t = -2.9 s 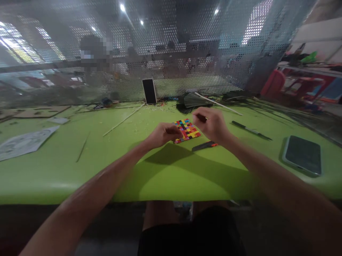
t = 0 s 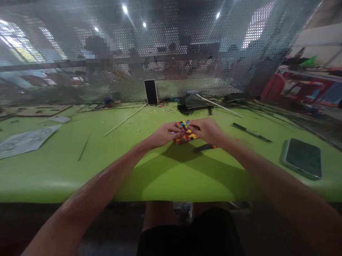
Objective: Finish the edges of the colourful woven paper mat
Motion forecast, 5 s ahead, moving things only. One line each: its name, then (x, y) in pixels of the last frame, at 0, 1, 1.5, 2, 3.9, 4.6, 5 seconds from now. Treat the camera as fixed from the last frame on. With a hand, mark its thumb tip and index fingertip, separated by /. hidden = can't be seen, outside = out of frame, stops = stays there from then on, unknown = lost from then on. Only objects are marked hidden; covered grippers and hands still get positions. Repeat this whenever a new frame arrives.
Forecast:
left hand: (186, 134)/(186, 135) (187, 136)/(186, 140) (185, 128)/(186, 130) (181, 127)/(188, 122) (185, 134)/(189, 133) (186, 134)/(191, 130) (188, 132)/(192, 123)
right hand: (189, 128)/(190, 132) (186, 127)/(187, 131) (184, 134)/(178, 137) (185, 131)/(182, 135) unknown

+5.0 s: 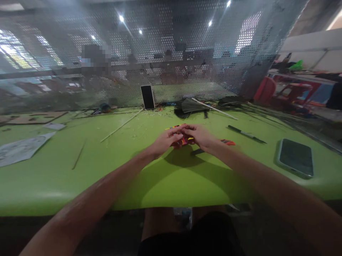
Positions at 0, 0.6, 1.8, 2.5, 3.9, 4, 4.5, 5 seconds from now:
small thin paper strip: (183, 132) (181, 130) (180, 138) (178, 143) (182, 133) (183, 133) (181, 130) (179, 127)
left hand: (184, 136)/(188, 126) (182, 135)/(186, 136) (182, 145)/(184, 150) (181, 151)/(185, 156) (177, 138)/(184, 135) (177, 136)/(182, 134) (177, 130)/(180, 131) (176, 128)/(176, 128)
right hand: (181, 130)/(180, 131) (187, 129)/(184, 131) (182, 142)/(182, 141) (181, 148)/(182, 146) (180, 134)/(184, 132) (182, 131)/(186, 130) (186, 129)/(190, 128) (186, 124)/(191, 122)

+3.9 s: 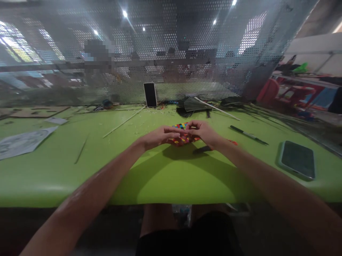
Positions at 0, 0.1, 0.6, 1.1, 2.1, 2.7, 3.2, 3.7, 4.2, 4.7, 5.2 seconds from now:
left hand: (180, 136)/(187, 133) (180, 135)/(185, 133) (180, 128)/(183, 130) (179, 127)/(179, 127) (185, 137)/(185, 137) (183, 137)/(183, 137) (186, 140)/(185, 140) (183, 128)/(181, 129) (186, 138)/(186, 139) (186, 138)/(184, 142) (182, 135)/(180, 133)
right hand: (183, 132)/(187, 131) (185, 130)/(189, 129) (190, 128)/(193, 127) (190, 122)/(194, 121) (188, 128)/(187, 132) (187, 130)/(183, 134) (190, 124)/(186, 128) (182, 139)/(178, 143) (188, 130)/(184, 134) (189, 127)/(187, 132) (189, 125)/(187, 130)

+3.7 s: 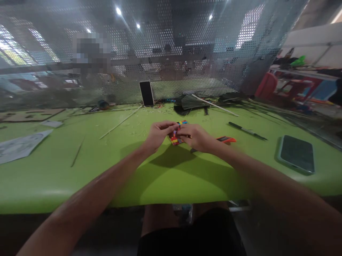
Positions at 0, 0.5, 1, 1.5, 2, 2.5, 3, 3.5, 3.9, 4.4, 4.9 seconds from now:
left hand: (179, 126)/(178, 127) (184, 136)/(183, 137) (183, 137)/(182, 140) (179, 133)/(177, 132) (179, 124)/(177, 124) (182, 131)/(180, 132) (185, 140)/(184, 139) (180, 132)/(179, 132) (178, 124)/(177, 124) (181, 129)/(180, 130) (184, 133)/(182, 137)
right hand: (179, 137)/(176, 141) (185, 128)/(181, 132) (186, 125)/(184, 131) (186, 123)/(184, 128) (179, 137)/(173, 139) (183, 130)/(178, 134) (188, 124)/(183, 129) (190, 120)/(184, 125) (181, 131)/(177, 135) (183, 128)/(180, 132) (188, 122)/(185, 127)

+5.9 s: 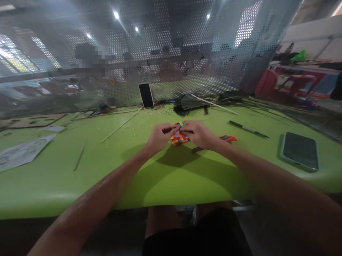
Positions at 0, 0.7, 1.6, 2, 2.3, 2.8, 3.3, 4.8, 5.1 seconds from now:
right hand: (184, 132)/(178, 136) (185, 127)/(181, 132) (184, 129)/(183, 134) (184, 126)/(183, 132) (183, 127)/(182, 128) (182, 131)/(183, 132) (183, 127)/(183, 128) (179, 130)/(180, 132) (181, 128)/(182, 130)

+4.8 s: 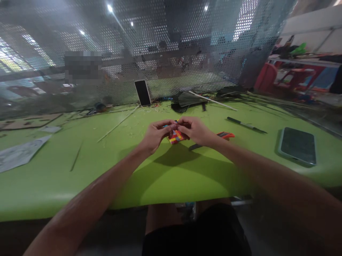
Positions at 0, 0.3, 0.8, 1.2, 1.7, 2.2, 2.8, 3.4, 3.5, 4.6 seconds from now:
left hand: (177, 126)/(176, 125) (177, 127)/(177, 126) (179, 130)/(179, 129) (175, 124)/(174, 124) (178, 131)/(177, 133) (177, 136)/(177, 137) (177, 130)/(176, 130) (179, 131)/(177, 130) (179, 132)/(177, 130) (179, 127)/(177, 128)
right hand: (176, 128)/(177, 130) (177, 125)/(179, 128) (183, 118)/(186, 121) (177, 136)/(179, 137) (183, 118)/(186, 121) (179, 125)/(181, 127) (179, 129)/(180, 130) (178, 123)/(180, 127) (179, 123)/(180, 127) (180, 123)/(181, 120)

